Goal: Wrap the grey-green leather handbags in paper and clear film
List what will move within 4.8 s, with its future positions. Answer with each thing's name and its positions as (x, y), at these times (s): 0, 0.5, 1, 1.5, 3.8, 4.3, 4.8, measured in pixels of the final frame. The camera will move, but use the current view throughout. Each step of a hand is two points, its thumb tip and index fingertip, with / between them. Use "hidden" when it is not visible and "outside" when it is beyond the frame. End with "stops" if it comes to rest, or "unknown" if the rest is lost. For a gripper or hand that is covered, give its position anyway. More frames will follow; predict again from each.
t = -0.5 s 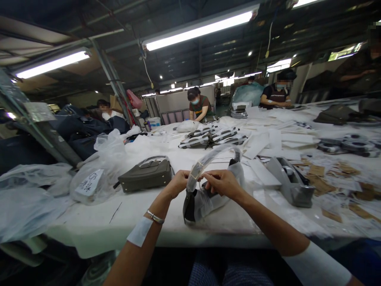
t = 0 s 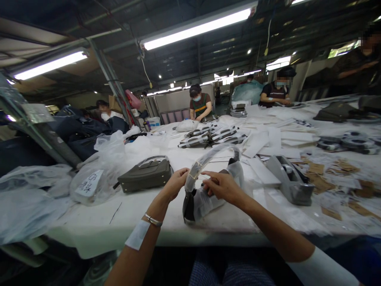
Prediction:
grey-green handbag wrapped in white paper: (213, 194) (219, 187) stops
coiled strap in clear film: hidden hidden hidden (323, 143) (311, 155) (307, 150) (283, 149)
small white paper band: (201, 179) (196, 196) (177, 191) (180, 189) hidden hidden hidden
left hand: (194, 173)/(193, 175) (174, 188)/(170, 176) (181, 199)/(177, 175) (182, 196)/(177, 175) unknown
right hand: (205, 181)/(200, 174) (206, 200)/(202, 199) (184, 194)/(175, 169) (183, 196)/(179, 168) (306, 152)/(309, 152) (308, 144)/(310, 141) (287, 140)/(284, 140)

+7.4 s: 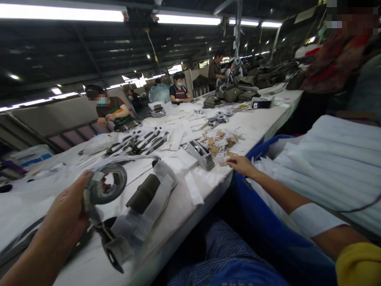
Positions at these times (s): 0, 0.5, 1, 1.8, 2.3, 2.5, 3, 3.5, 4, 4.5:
coiled strap in clear film: (107, 184) (111, 190) (115, 196) (109, 206) (112, 202) (112, 200) (120, 197) (113, 201) (116, 197) (123, 193)
small brown and white cardboard strip: hidden (238, 152) (243, 136) (143, 199) (127, 204) (131, 205) (107, 193) (124, 202) (118, 204) (122, 202)
right hand: (228, 163)/(225, 164) (235, 148)/(238, 146) (243, 140)/(245, 140) (154, 202)/(153, 202) (124, 205)/(121, 201) (124, 195)/(121, 200) (118, 198)/(119, 201) (133, 191)/(128, 193) (121, 203)/(117, 197) (125, 201)/(125, 202)

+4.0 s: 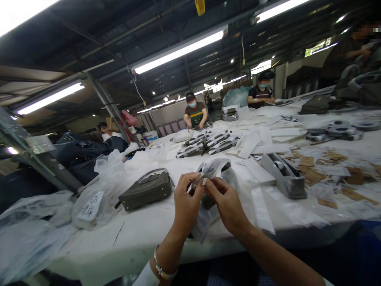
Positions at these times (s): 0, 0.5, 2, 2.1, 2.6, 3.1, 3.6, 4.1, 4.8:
left hand: (203, 180)/(202, 177) (203, 182)/(205, 178) (200, 180)/(196, 178) (200, 180)/(197, 177) (200, 179)/(196, 176) (199, 179)/(196, 176) (203, 183)/(202, 180) (204, 189)/(202, 185) (203, 187)/(203, 184)
right hand: (206, 181)/(202, 176) (208, 181)/(206, 182) (274, 168)/(272, 168) (290, 169)/(290, 173) (297, 171)/(297, 174) (297, 187)/(305, 195) (226, 187)/(223, 190) (207, 184)/(210, 195) (207, 184)/(207, 184)

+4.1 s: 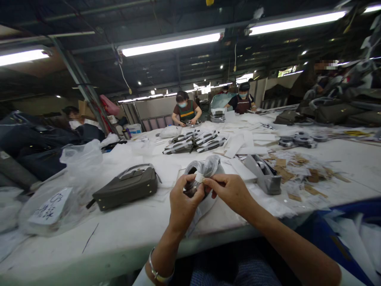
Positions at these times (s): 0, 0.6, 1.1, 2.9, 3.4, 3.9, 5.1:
grey-green handbag wrapped in white paper: (204, 203) (204, 203) (204, 203) (196, 126) (199, 133) stops
grey-green handbag with clasp flap: (126, 188) (126, 188) (126, 188) (126, 188) (126, 188) (133, 184) (201, 208)
left hand: (200, 184)/(198, 180) (200, 182)/(199, 179) (202, 184)/(197, 177) (184, 125)/(181, 126) (180, 166)/(180, 161) (135, 195)/(135, 183) (196, 234)/(197, 234)
right hand: (204, 180)/(206, 190) (204, 180)/(203, 179) (209, 178)/(204, 171) unknown

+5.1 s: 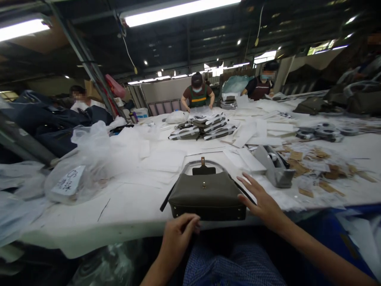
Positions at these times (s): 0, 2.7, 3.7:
left hand: (199, 218)/(200, 218) (200, 209)/(200, 198) (201, 212)/(204, 204)

